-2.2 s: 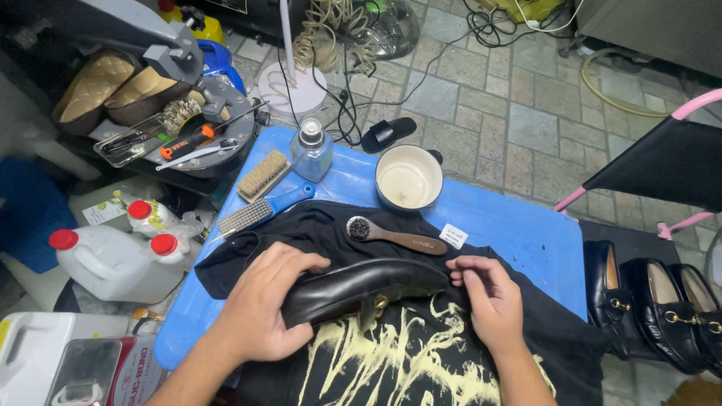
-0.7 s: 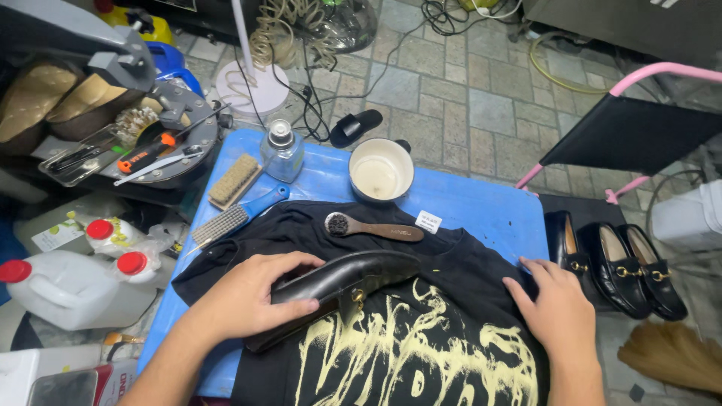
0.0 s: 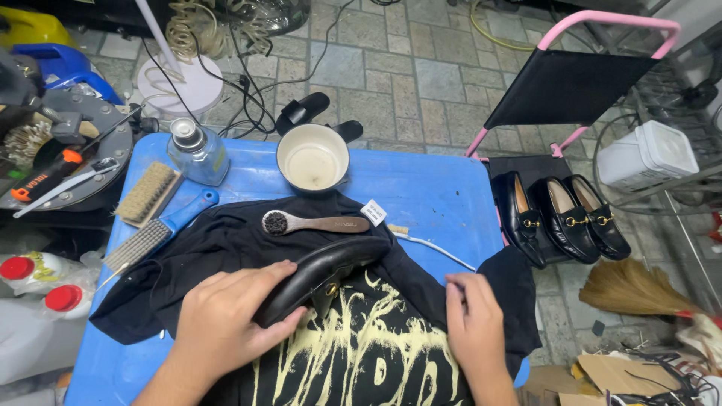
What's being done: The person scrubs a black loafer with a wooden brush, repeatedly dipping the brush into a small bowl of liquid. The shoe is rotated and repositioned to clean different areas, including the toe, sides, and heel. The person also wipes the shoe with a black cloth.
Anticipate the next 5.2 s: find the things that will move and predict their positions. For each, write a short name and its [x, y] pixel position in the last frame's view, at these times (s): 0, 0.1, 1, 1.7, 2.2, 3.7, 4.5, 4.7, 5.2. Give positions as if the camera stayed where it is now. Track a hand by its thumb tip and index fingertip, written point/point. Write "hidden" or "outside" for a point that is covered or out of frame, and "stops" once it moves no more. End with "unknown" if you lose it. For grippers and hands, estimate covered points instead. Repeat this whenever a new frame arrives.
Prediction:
black leather loafer with gold buckle: [319, 276] [321, 277] [299, 290] [247, 315] [265, 296] [284, 306] [295, 296] [291, 288] [298, 279]
wooden-handled round brush: [316, 223] [316, 223] [316, 223] [304, 229] [378, 212] [293, 159] [290, 166] [306, 152] [326, 164]
black T-shirt with yellow print: [344, 318] [348, 318] [316, 316] stops
left hand: [302, 311]/[289, 266] [307, 316]/[293, 261] [271, 298]/[298, 267] [184, 335]/[181, 292] [202, 321]/[194, 283] [306, 262]/[326, 243] [311, 253]/[315, 240] [305, 249]/[314, 236] [307, 242]/[315, 229]
right hand: [450, 285]/[449, 278] [454, 277]/[461, 262] [448, 276]/[454, 256] [342, 236]/[329, 217] [403, 222]/[403, 200] [318, 174]/[315, 152] [316, 179]/[310, 159] [337, 175]/[333, 149] [350, 181]/[346, 155]

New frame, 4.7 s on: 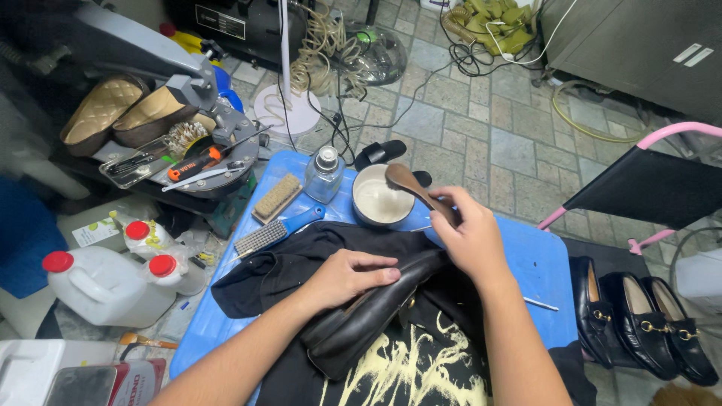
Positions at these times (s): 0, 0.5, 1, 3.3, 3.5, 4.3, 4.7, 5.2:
black leather loafer with gold buckle: [375, 307] [379, 300] [386, 285] [381, 279] [381, 279] [392, 282] [385, 279] [379, 281]
wooden-handled round brush: [420, 192] [429, 205] [474, 251] [478, 255] [479, 250] [453, 273] [453, 272] [441, 283]
left hand: [394, 275]/[396, 265] [392, 269]/[396, 260] [387, 265]/[394, 247] unknown
right hand: [435, 216]/[436, 194] [441, 223]/[441, 201] [476, 280]/[476, 259] [477, 274]/[478, 263] [473, 278]/[480, 260] [454, 293]/[461, 268] [453, 295]/[460, 270] [451, 300]/[455, 274]

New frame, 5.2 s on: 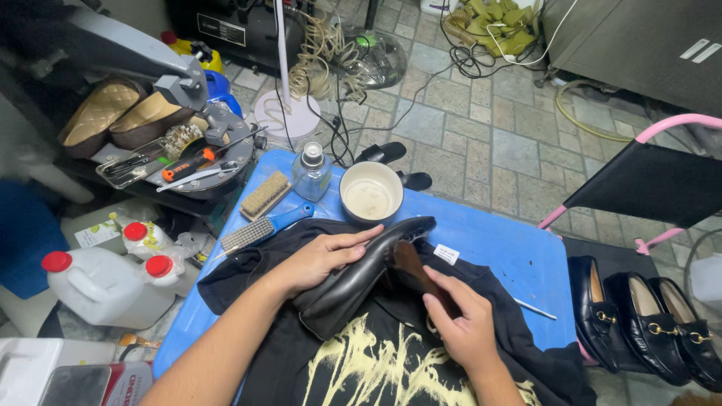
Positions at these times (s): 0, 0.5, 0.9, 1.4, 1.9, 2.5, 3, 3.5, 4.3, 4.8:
wooden-handled round brush: [422, 274] [447, 258] [428, 266] [427, 257] [448, 250] [427, 265] [436, 252] [431, 262] [398, 200] [387, 192]
left hand: [365, 252]/[381, 230] [367, 261]/[379, 239] [353, 263]/[379, 235] [345, 255]/[373, 226] [346, 252]/[373, 221] [363, 256]/[370, 234] [341, 275]/[345, 258] [314, 261]/[337, 268] [326, 262]/[339, 270] [324, 265]/[336, 269]
right hand: [435, 292]/[439, 266] [445, 283]/[453, 256] [432, 288]/[438, 263] [426, 278]/[435, 256] [441, 269]/[446, 248] [434, 291]/[435, 262] [438, 278]/[448, 251] [431, 298]/[436, 272] [416, 221]/[426, 203] [401, 204]/[406, 190]

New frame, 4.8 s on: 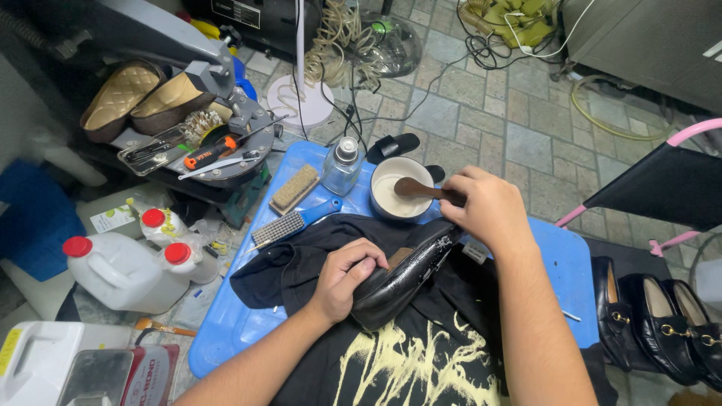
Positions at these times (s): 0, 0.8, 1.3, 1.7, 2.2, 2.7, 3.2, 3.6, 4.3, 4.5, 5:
black leather loafer with gold buckle: [406, 272] [428, 266] [433, 262] [424, 257] [426, 257] [430, 260] [427, 256] [432, 257] [429, 259] [422, 254] [425, 262]
wooden-handled round brush: [430, 192] [497, 267] [462, 297] [462, 287] [434, 308] [411, 318] [441, 302] [422, 310] [418, 320] [442, 315] [414, 328]
left hand: [371, 264]/[380, 268] [401, 272]/[401, 266] [397, 253]/[404, 260] [381, 240]/[397, 254] [370, 226]/[395, 247] [352, 230]/[400, 260] [344, 227]/[398, 255] [342, 232]/[393, 238] [345, 228]/[398, 246] [340, 222]/[398, 247] [362, 224]/[400, 251]
right hand: [444, 204]/[448, 191] [497, 295]/[508, 273] [470, 319]/[479, 297] [464, 307]/[474, 287] [440, 324]/[445, 302] [430, 333]/[437, 310] [437, 325]/[447, 303] [432, 326]/[441, 306] [436, 334]/[441, 310] [448, 335]/[451, 310] [438, 334]/[441, 311]

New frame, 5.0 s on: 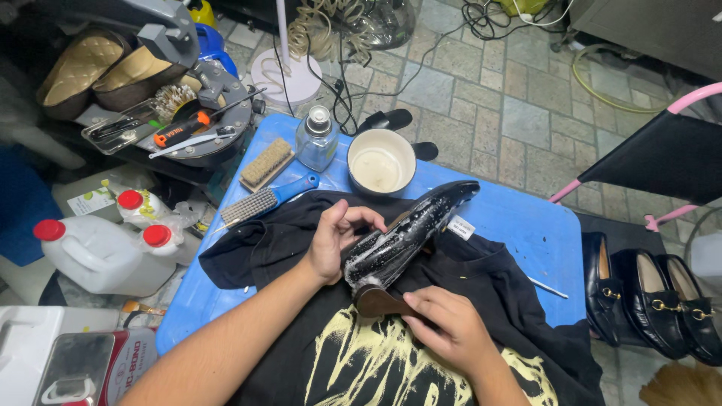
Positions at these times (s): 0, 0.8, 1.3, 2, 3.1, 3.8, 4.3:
black leather loafer with gold buckle: [406, 237] [411, 247] [401, 254] [401, 251] [410, 241] stops
wooden-handled round brush: [395, 304] [489, 245] [403, 170] [431, 173] [473, 247] [473, 239] [498, 233]
left hand: [340, 199]/[381, 226] [352, 202]/[383, 239] [361, 205]/[385, 240] [360, 205]/[383, 238] [350, 194]/[380, 229] [346, 197]/[378, 229] [357, 208]/[377, 228]
right hand: [419, 310]/[422, 286] [481, 269]/[496, 246] [410, 183]/[414, 166] [449, 189]/[453, 169] [460, 271]/[475, 252] [470, 263]/[481, 251] [487, 255]/[496, 249]

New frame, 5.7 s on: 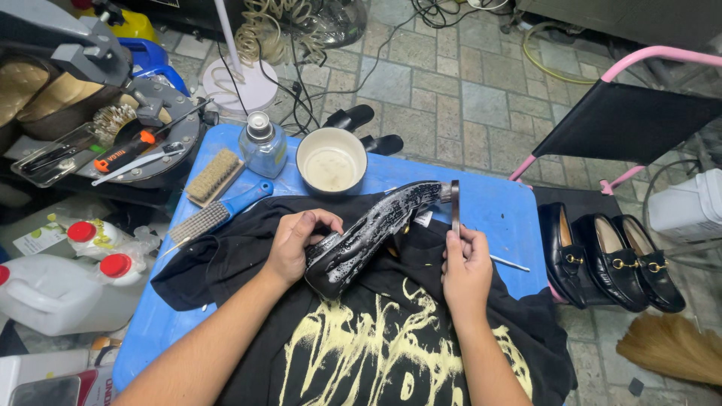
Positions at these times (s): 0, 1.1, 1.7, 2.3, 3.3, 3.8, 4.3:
wooden-handled round brush: [456, 217] [444, 216] [422, 234] [364, 286] [332, 321] [396, 278] [351, 294]
left hand: [309, 212]/[337, 231] [304, 205]/[337, 229] [301, 212]/[332, 231] [282, 204]/[335, 234] [277, 197]/[335, 232] [287, 200]/[335, 234] [289, 199]/[338, 236]
right hand: [450, 236]/[451, 234] [438, 245]/[446, 225] [426, 268]/[435, 238] [374, 314]/[372, 279] [359, 340]/[349, 310] [397, 309]/[401, 280] [365, 317]/[366, 285]

